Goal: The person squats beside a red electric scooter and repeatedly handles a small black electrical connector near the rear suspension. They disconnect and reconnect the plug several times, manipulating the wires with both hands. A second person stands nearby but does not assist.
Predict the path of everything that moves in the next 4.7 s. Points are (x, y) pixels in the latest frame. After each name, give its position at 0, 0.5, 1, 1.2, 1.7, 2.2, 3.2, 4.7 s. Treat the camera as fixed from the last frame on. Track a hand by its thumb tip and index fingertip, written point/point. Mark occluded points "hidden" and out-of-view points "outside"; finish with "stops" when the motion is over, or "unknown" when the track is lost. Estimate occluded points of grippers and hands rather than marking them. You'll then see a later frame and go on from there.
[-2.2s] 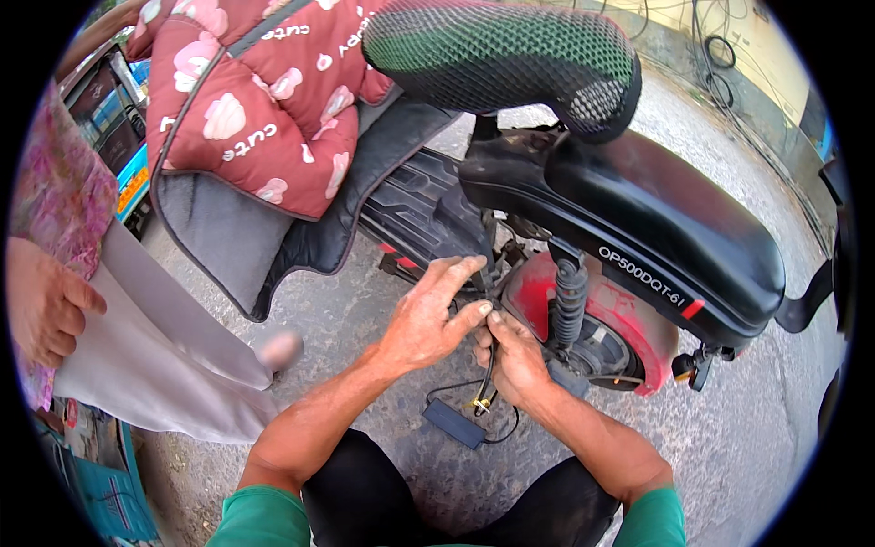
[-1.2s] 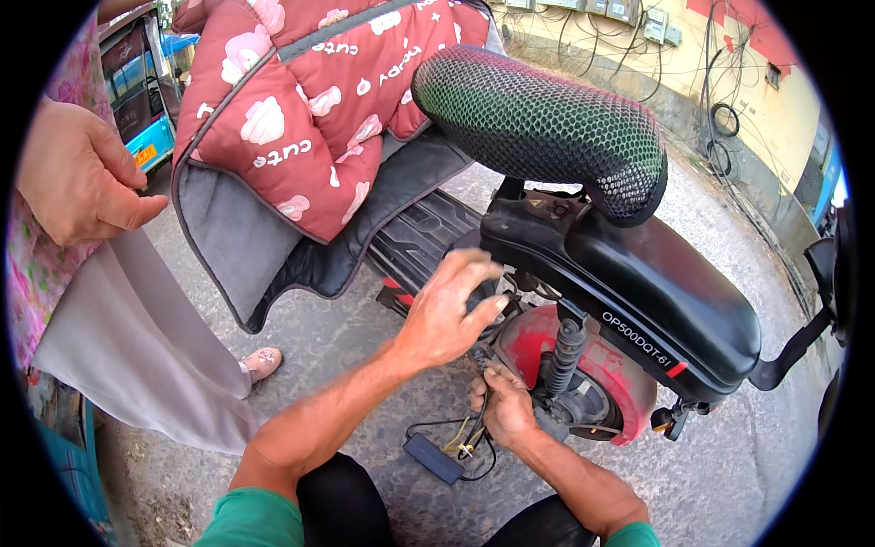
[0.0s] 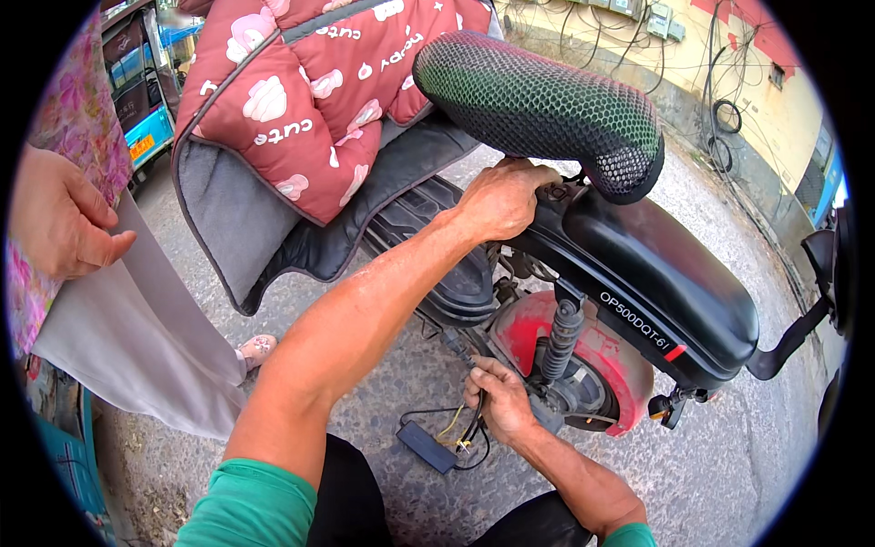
black plug connector with cable: (462, 345) (462, 344) (474, 341) (473, 339) (470, 337) (477, 334) (476, 338) (470, 345)
left hand: (526, 194)/(554, 181) (532, 194)/(555, 186) (541, 185)/(548, 179) (544, 196)/(553, 186) (534, 183)/(542, 175) (538, 198)/(550, 177) (547, 205)/(564, 179) (555, 202)/(574, 167)
right hand: (475, 370)/(467, 361) (477, 370)/(469, 360) (486, 361)/(468, 361) (486, 361)/(470, 361) (487, 360)/(473, 361) (489, 356)/(473, 362) (489, 359)/(474, 368) (484, 366)/(468, 374)

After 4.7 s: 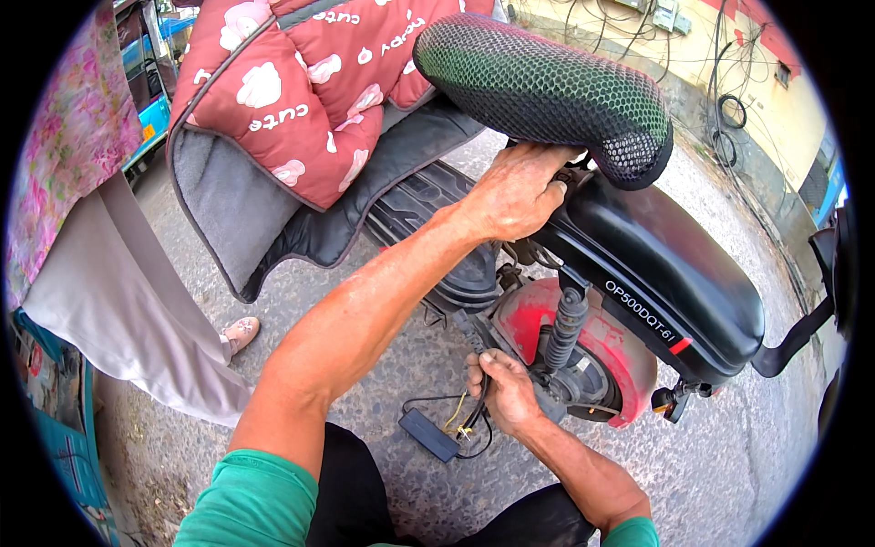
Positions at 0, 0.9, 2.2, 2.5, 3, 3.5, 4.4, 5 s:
black plug connector with cable: (470, 332) (466, 327) (502, 316) (493, 295) (478, 310) (466, 293) (478, 287) (461, 276)
left hand: (559, 187)/(578, 151) (552, 194)/(570, 170) (511, 311)/(518, 295) (508, 297)/(508, 275) (488, 277)/(501, 297) (465, 256)/(482, 266) (501, 302)/(505, 254) (478, 274)/(457, 237)
right hand: (484, 355)/(469, 362) (481, 352)/(466, 360) (515, 331)/(499, 338) (512, 336)/(499, 339) (490, 355)/(475, 362) (493, 352)/(474, 354) (487, 357)/(472, 359) (497, 349)/(482, 349)

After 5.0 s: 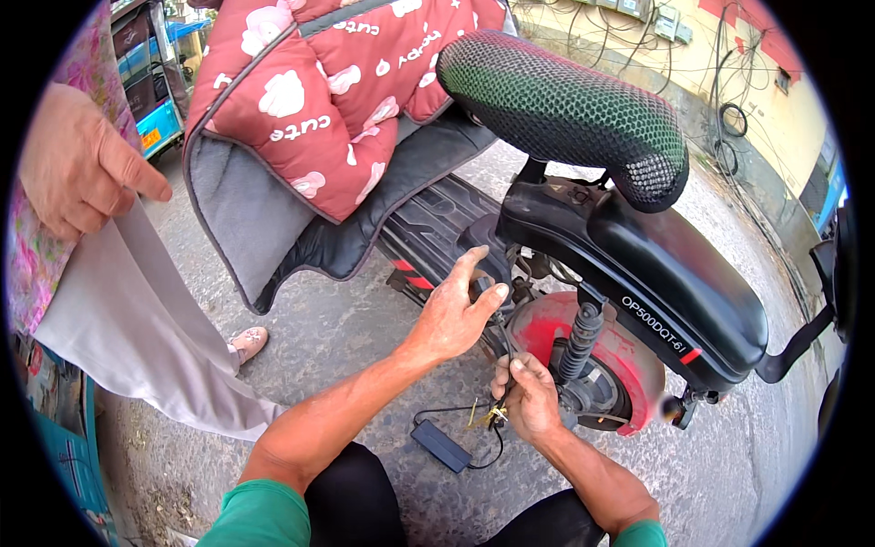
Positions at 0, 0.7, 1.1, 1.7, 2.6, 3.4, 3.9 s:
black plug connector with cable: (483, 291) (510, 294) (513, 294) (516, 296) (530, 306) (526, 300) (531, 306)
left hand: (501, 290)/(478, 253) (519, 303)/(520, 277) (522, 305)/(523, 276) (522, 307)/(517, 280) (538, 325)/(540, 285) (538, 312)/(535, 286) (539, 319)/(518, 310)
right hand: (516, 362)/(502, 362) (509, 369)/(496, 370) (510, 367)/(497, 370) (513, 364)/(502, 368) (521, 355)/(507, 356) (521, 355)/(508, 356) (529, 352)/(520, 355)

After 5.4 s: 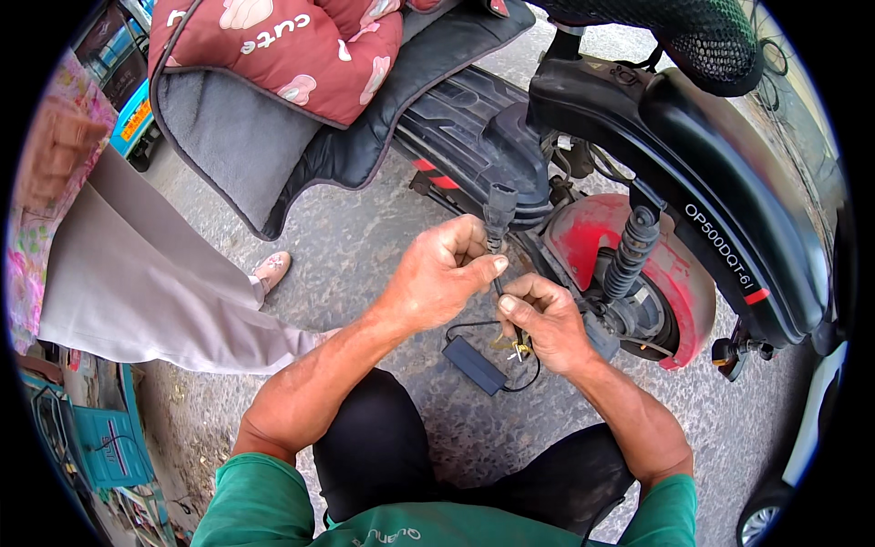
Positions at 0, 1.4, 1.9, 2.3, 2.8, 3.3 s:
black plug connector with cable: (499, 215) (440, 169) (435, 173) (464, 190) (527, 239) (519, 262)
left hand: (503, 263)/(482, 262) (475, 224)/(467, 209) (468, 229)/(464, 211) (489, 240)/(487, 228) (517, 279)/(517, 224) (522, 285)/(522, 229)
right hand: (504, 302)/(499, 301) (521, 292)/(514, 290) (517, 310)/(508, 306) (503, 258)/(498, 244) (545, 247)/(535, 236) (545, 250)/(533, 237)

